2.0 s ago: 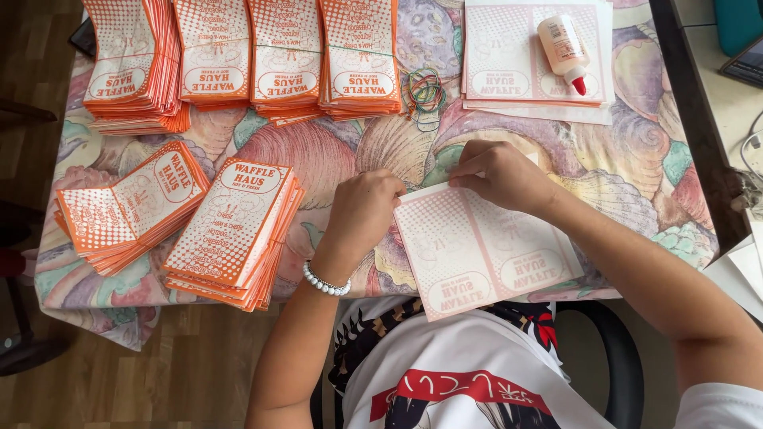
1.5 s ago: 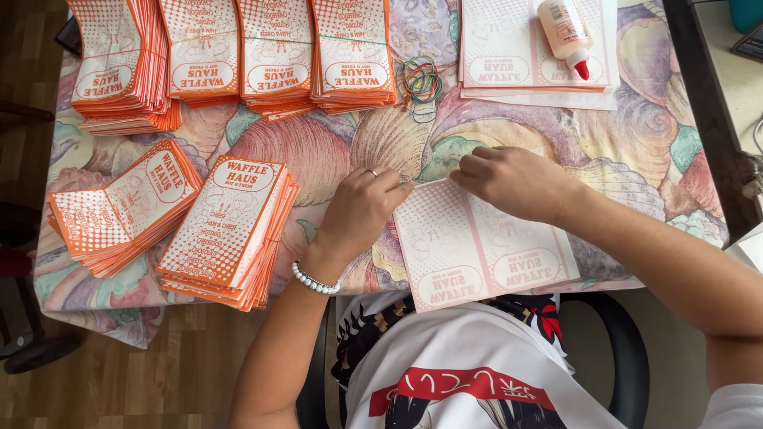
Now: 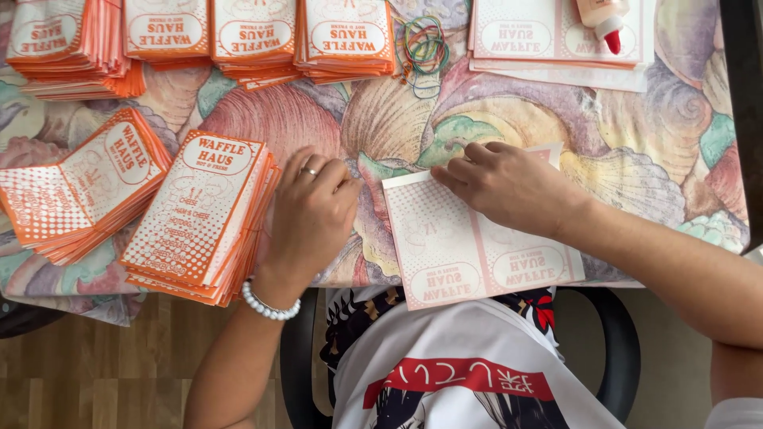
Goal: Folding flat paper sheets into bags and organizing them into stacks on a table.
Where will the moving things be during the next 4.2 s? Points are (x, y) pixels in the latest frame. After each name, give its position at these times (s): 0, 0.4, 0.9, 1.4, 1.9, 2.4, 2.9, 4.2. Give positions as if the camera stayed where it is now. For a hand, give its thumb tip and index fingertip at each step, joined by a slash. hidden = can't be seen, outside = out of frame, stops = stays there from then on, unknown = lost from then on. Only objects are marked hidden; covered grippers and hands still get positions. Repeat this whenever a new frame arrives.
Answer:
left hand: (359, 182)/(357, 187) (428, 210)/(431, 165) (430, 209)/(434, 169) (432, 214)/(452, 166) (431, 200)/(469, 153) (438, 202)/(478, 155) (440, 199)/(472, 160) (466, 168)/(466, 163)
right hand: (459, 181)/(449, 173) (466, 179)/(473, 174) (508, 164)/(513, 164) (540, 161)/(547, 168) (533, 167)/(529, 163) (544, 165)/(546, 164) (544, 165)/(543, 160) (558, 134)/(552, 108)

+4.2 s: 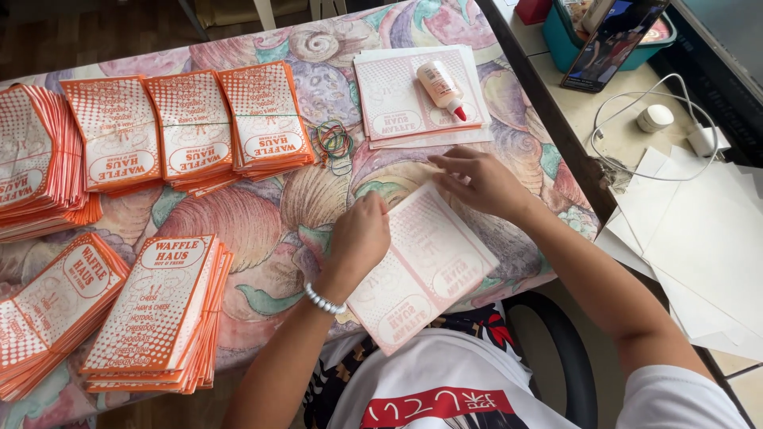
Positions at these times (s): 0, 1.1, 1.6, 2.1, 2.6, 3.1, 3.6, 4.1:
white and orange printed paper bag sheet: (412, 267) (371, 271) stops
left hand: (381, 217)/(381, 215) (310, 255)/(307, 226) (313, 254)/(306, 221) (313, 253)/(306, 221) (312, 254)/(306, 224) (314, 253)/(307, 221) (314, 252)/(309, 219) (311, 248)/(312, 220)
right hand: (436, 178)/(427, 162) (312, 221)/(310, 214) (313, 218)/(310, 213) (318, 220)/(308, 218) (336, 219)/(340, 220) (334, 220)/(333, 219) (366, 215)/(364, 215) (359, 214)/(361, 212)

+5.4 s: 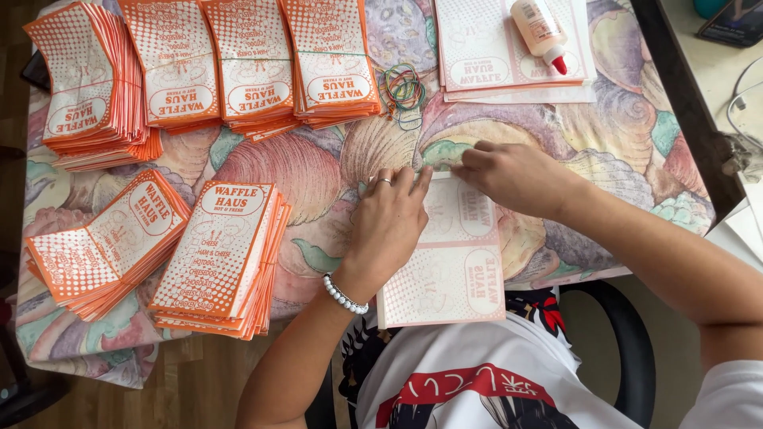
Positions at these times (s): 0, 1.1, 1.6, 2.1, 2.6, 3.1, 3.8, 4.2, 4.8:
white and orange printed paper bag sheet: (438, 247) (442, 246) (440, 245) (441, 245) (455, 252) (466, 191) (479, 188) (480, 230) (418, 192)
left hand: (419, 207)/(430, 171) (423, 209)/(441, 172) (423, 208)/(443, 172) (423, 207)/(439, 175) (427, 193)/(414, 181) (396, 177)/(355, 132) (410, 201)/(409, 191) (390, 197)/(396, 188) (335, 172)/(347, 136)
right hand: (472, 176)/(464, 174) (493, 186)/(492, 182) (498, 181)/(496, 179) (508, 192)/(498, 177) (502, 209)/(516, 154) (497, 180)/(519, 134) (502, 176)/(524, 152) (524, 199)/(513, 202) (422, 183)/(400, 120)

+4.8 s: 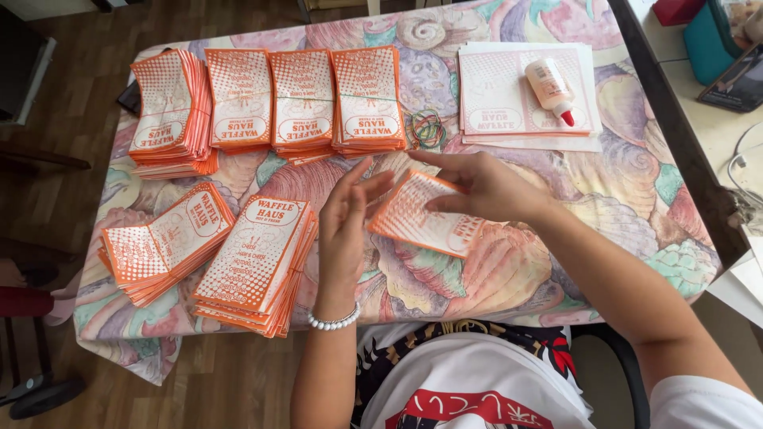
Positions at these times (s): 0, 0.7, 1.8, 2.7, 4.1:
white and orange printed paper bag sheet: (429, 214) (432, 210) (430, 224) (432, 250) (425, 271)
left hand: (359, 189)/(372, 162) (394, 202)/(374, 199) (408, 211)/(394, 202) (400, 224)/(388, 220) (400, 221)/(393, 217)
right hand: (433, 207)/(417, 152) (451, 197)/(455, 166) (459, 210)/(466, 207) (475, 208)/(474, 186) (469, 226)/(472, 214)

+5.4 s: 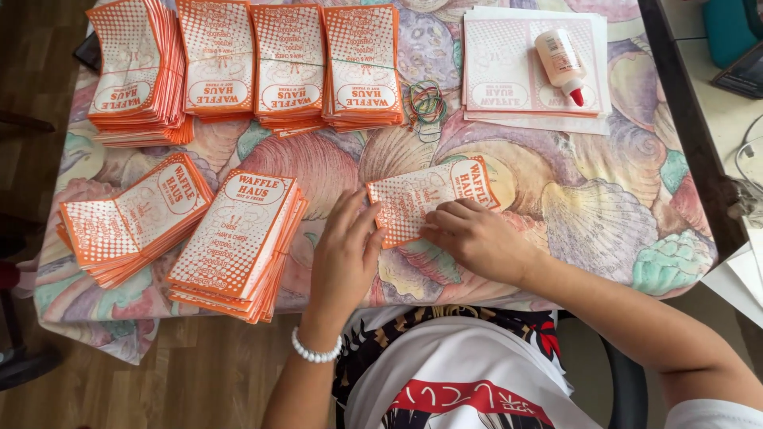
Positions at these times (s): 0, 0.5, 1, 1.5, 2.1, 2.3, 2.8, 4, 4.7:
white and orange printed paper bag sheet: (432, 200) (432, 200) (436, 198) (433, 201) (436, 202) (438, 207) (428, 168) (314, 177) (369, 193)
left hand: (384, 226)/(380, 206) (395, 230)/(394, 200) (388, 233)/(393, 204) (388, 235)/(391, 204) (394, 239)/(391, 208) (393, 247)/(397, 184) (332, 271)/(313, 241) (263, 212)/(226, 199) (323, 222)/(310, 208)
right hand: (430, 233)/(427, 230) (439, 233)/(429, 232) (450, 240)/(440, 237) (394, 205)/(385, 183) (467, 181)/(466, 159) (470, 175)/(471, 140) (458, 120)/(466, 124) (351, 164)/(364, 135) (392, 193)/(395, 148)

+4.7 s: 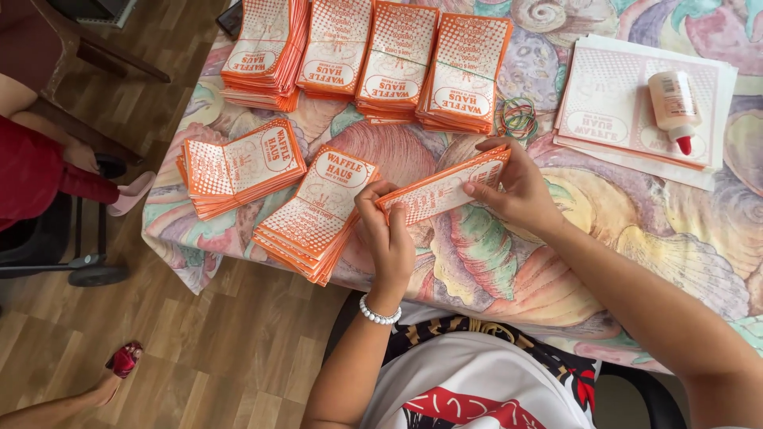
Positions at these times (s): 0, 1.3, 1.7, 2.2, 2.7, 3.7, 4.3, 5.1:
white and orange printed paper bag sheet: (444, 188) (362, 165) (340, 166) (326, 174) (330, 181) (331, 181) (333, 184) (323, 210)
left hand: (397, 204)/(388, 188) (311, 224)/(308, 211) (300, 207)/(304, 210) (343, 233)/(336, 228) (347, 240)/(343, 228) (347, 235)/(342, 234) (351, 236)/(341, 233) (251, 283)/(273, 269)
right hand: (464, 194)/(477, 152) (389, 154)/(386, 127) (358, 149)/(350, 133) (342, 155)/(338, 126) (351, 188)/(341, 113) (360, 236)/(356, 231) (342, 236)/(343, 230) (320, 190)/(343, 165)

